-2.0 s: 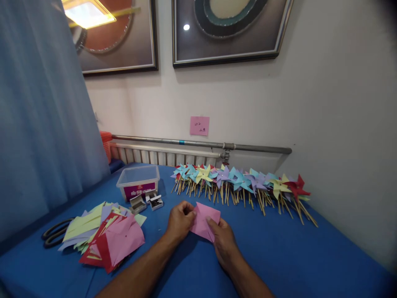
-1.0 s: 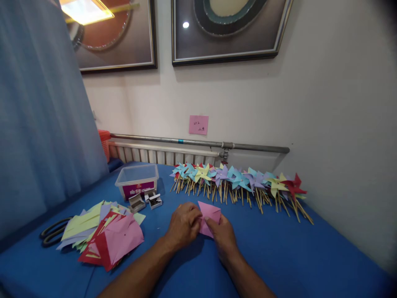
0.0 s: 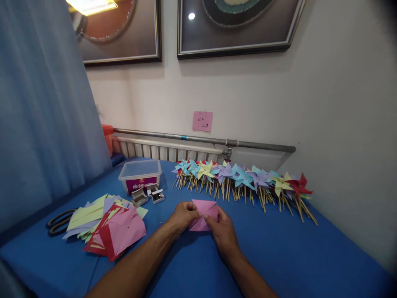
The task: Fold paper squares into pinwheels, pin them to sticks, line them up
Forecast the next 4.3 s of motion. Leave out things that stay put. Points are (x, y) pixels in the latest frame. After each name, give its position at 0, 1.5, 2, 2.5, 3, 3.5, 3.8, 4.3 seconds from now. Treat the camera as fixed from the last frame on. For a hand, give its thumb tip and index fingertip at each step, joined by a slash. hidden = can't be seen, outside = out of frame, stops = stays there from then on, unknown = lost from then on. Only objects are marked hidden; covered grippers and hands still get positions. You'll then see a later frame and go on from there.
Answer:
pink paper pinwheel: (203, 215) (203, 217) (201, 219) (203, 224) (203, 225) (202, 218) stops
left hand: (202, 214)/(195, 214) (202, 214)/(194, 215) (202, 214)/(195, 214) (200, 222)/(197, 219) (201, 219)/(199, 217) stops
right hand: (204, 213)/(204, 207) (211, 203)/(206, 208) (207, 207)/(206, 209) (206, 208)/(204, 212) (207, 207)/(206, 217) (212, 206)/(210, 201) (211, 205)/(209, 201) (203, 210)/(207, 203)

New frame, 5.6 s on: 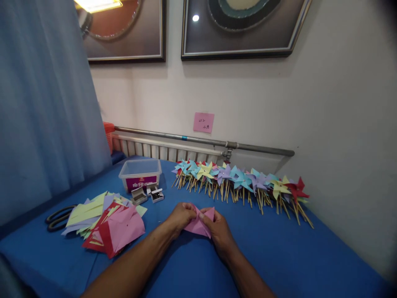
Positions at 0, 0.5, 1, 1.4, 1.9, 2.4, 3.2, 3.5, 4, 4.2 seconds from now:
right hand: (198, 213)/(199, 213) (200, 212)/(200, 214) (198, 213)/(200, 213) (200, 213)/(202, 213) (203, 210)/(205, 210) (204, 209)/(206, 211) (202, 211)/(205, 211) (205, 209)/(209, 210) (205, 210)/(208, 211) (204, 211)/(205, 212)

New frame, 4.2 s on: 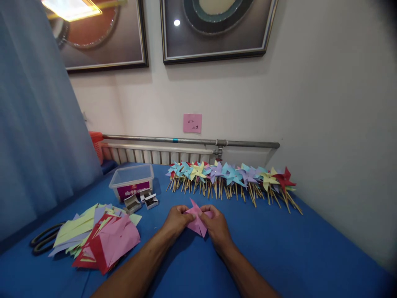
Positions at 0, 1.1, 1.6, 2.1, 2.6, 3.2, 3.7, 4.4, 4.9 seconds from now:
left hand: (199, 216)/(193, 216) (196, 208)/(189, 213) (197, 212)/(190, 216) (199, 215)/(190, 217) (198, 211)/(192, 215) (197, 210)/(191, 214) (190, 210)/(190, 201) (194, 211)/(195, 211) (190, 205)/(189, 206)

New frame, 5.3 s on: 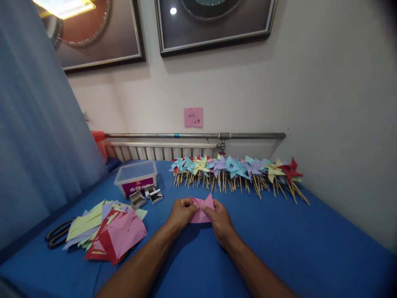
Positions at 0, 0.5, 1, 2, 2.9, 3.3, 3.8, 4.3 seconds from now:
pink paper pinwheel: (202, 210) (202, 209) (202, 209) (196, 208) (197, 210) (194, 207) (197, 209) (198, 211)
left hand: (201, 205)/(195, 210) (199, 203)/(194, 209) (199, 204)/(193, 210) (195, 201)/(187, 205) (199, 204)/(192, 206) (195, 202)/(187, 204) (198, 204)/(190, 206) (201, 205)/(192, 207)
right hand: (201, 204)/(202, 202) (201, 204)/(203, 203) (200, 204)/(202, 203) (205, 200)/(203, 198) (198, 205)/(199, 199) (202, 203)/(200, 201) (199, 205)/(199, 207) (198, 205)/(201, 193)

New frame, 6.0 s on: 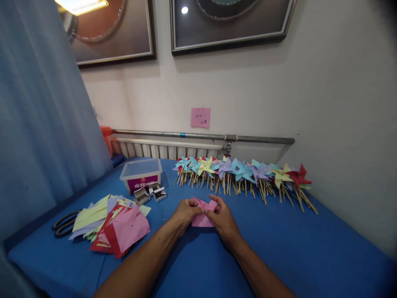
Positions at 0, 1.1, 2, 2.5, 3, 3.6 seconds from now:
pink paper pinwheel: (203, 213) (194, 203) (199, 203) (200, 204) (205, 208) (206, 210)
right hand: (203, 208)/(207, 195) (202, 216)/(196, 207) (204, 206)/(204, 213) (203, 207)/(204, 214) (204, 203)/(204, 204) (204, 205)/(203, 209)

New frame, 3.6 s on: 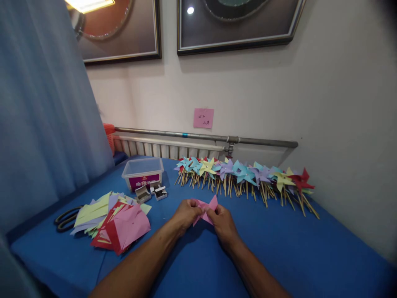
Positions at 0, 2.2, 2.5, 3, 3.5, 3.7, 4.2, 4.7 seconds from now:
small metal pin: hidden hidden hidden hidden hidden (172, 192) (184, 210) hidden

